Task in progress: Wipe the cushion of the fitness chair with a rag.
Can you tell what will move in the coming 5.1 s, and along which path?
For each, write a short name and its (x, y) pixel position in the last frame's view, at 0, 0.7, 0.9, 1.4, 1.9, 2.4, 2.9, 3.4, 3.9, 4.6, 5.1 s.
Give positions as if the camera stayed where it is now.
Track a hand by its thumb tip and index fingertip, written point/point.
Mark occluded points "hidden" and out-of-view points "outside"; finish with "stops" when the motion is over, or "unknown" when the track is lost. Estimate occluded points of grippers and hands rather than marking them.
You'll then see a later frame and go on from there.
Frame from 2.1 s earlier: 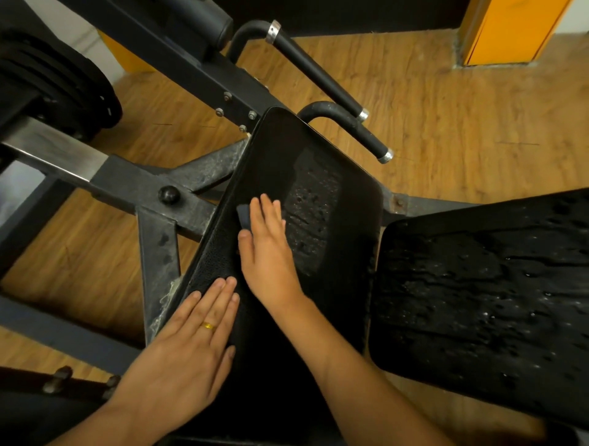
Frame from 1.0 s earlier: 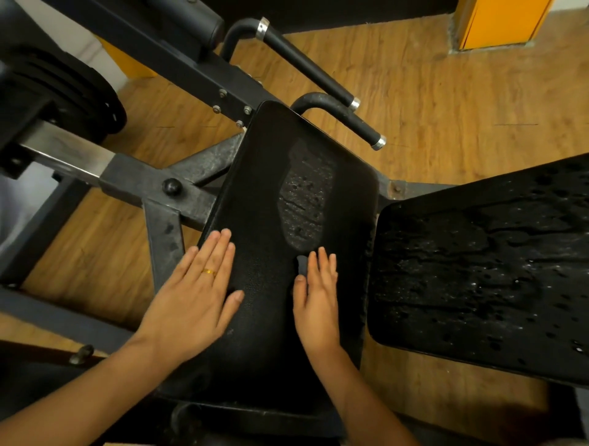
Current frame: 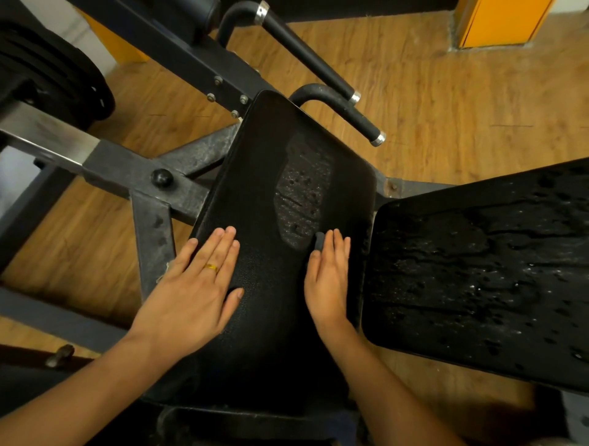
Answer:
small dark gray rag: (322, 243) (321, 244) (324, 222) (323, 216) (328, 205) (331, 194) (334, 176) (320, 246) (324, 248) (283, 250) (273, 238)
right hand: (320, 252)/(336, 232) (310, 255)/(325, 228) (324, 228)/(331, 208) (324, 220)/(332, 198) (329, 207)/(337, 188) (332, 201)/(341, 181) (335, 182)/(343, 165) (316, 260)/(328, 233) (316, 252)/(328, 227) (284, 262)/(296, 236) (271, 246)/(283, 219)

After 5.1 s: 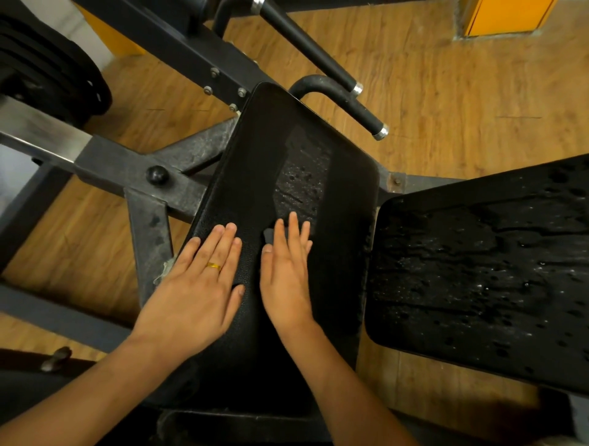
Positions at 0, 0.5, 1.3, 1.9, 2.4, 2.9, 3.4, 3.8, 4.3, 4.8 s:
small dark gray rag: (272, 236) (271, 232) (313, 243) (321, 213) (322, 212) (334, 156) (308, 244) (294, 253) (240, 192) (249, 157)
right hand: (270, 245)/(283, 216) (269, 240)/(282, 212) (312, 251)/(325, 227) (323, 216)/(332, 195) (323, 218)/(332, 196) (333, 163)/(338, 151) (306, 255)/(320, 230) (292, 264)/(306, 235) (246, 197)/(249, 169) (253, 167)/(262, 143)

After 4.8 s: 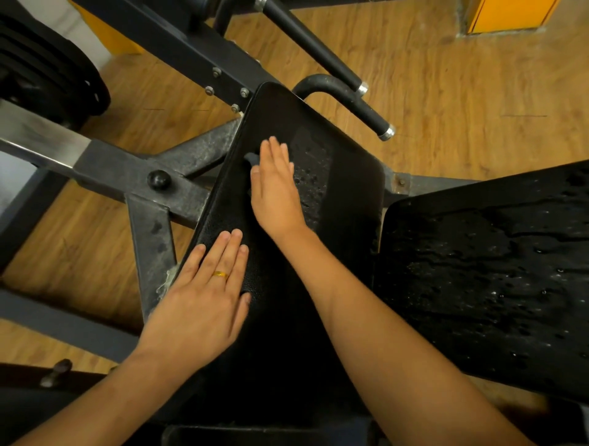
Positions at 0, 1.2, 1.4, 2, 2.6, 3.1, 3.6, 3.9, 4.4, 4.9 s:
small dark gray rag: (254, 160) (279, 101) (268, 132) (275, 272) (327, 254) (333, 249) (324, 245) (280, 219) (336, 246) (320, 224)
right hand: (257, 170)/(267, 145) (282, 110)/(290, 98) (271, 144)/(282, 124) (277, 277)/(284, 243) (329, 263)/(340, 242) (334, 259)/(348, 240) (324, 256)/(338, 231) (281, 229)/(295, 203) (336, 256)/(349, 235) (321, 236)/(332, 217)

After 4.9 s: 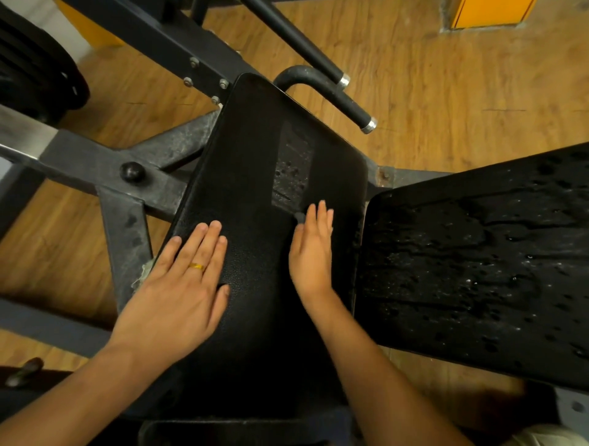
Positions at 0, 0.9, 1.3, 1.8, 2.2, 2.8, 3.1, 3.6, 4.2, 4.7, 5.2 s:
small dark gray rag: (302, 218) (295, 227) (309, 185) (303, 232) (315, 178) (310, 176) (314, 155) (316, 150) (307, 234) (296, 224) (259, 221)
left hand: (224, 284)/(214, 236) (223, 284)/(214, 235) (223, 285)/(214, 237) (225, 256)/(211, 210) (228, 242)/(214, 196) (229, 240)/(214, 195) (229, 240)/(215, 194) (231, 237)/(216, 192) stops
right hand: (302, 230)/(314, 210) (297, 237)/(312, 212) (312, 194)/(321, 179) (304, 241)/(311, 214) (318, 183)/(326, 163) (312, 181)/(320, 162) (316, 160)/(322, 143) (319, 155)/(323, 141) (307, 243)/(315, 218) (293, 231)/(305, 207) (261, 229)/(269, 198)

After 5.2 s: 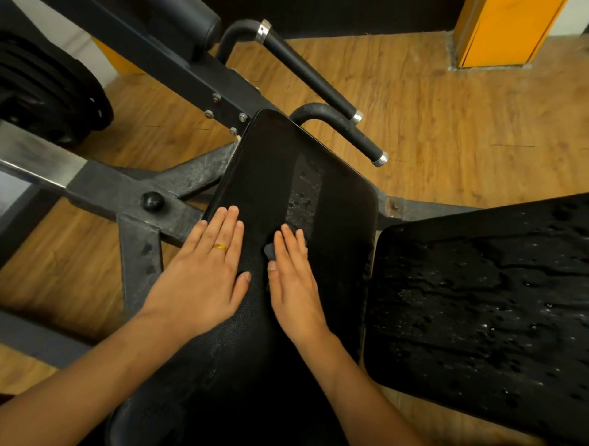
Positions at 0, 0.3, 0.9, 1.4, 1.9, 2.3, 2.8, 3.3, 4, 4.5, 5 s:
small dark gray rag: (271, 251) (258, 211) (259, 202) (260, 182) (266, 177) (275, 271) (289, 263) (302, 234) (298, 253) (303, 243) (322, 190)
right hand: (273, 260)/(282, 229) (262, 218)/(268, 191) (262, 206)/(268, 181) (263, 186)/(273, 162) (270, 183)/(279, 158) (277, 280)/(288, 248) (289, 270)/(303, 239) (302, 242)/(319, 222) (299, 260)/(315, 237) (304, 249)/(322, 229) (324, 198)/(336, 184)

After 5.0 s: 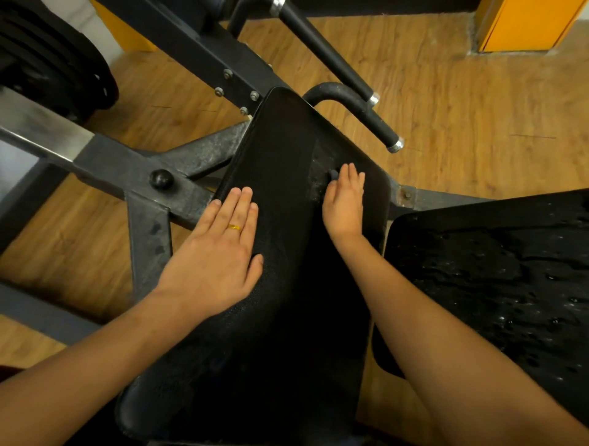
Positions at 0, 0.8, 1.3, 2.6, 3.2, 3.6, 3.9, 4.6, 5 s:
small dark gray rag: (335, 175) (285, 197) (271, 188) (327, 203) (326, 201) (301, 199) (338, 214) (319, 199) (284, 204)
right hand: (337, 183)/(349, 169) (289, 204)/(297, 176) (277, 195)/(286, 170) (330, 209)/(339, 187) (329, 212)/(337, 191) (304, 206)/(315, 186) (338, 222)/(351, 203) (322, 208)/(332, 188) (288, 212)/(293, 181)

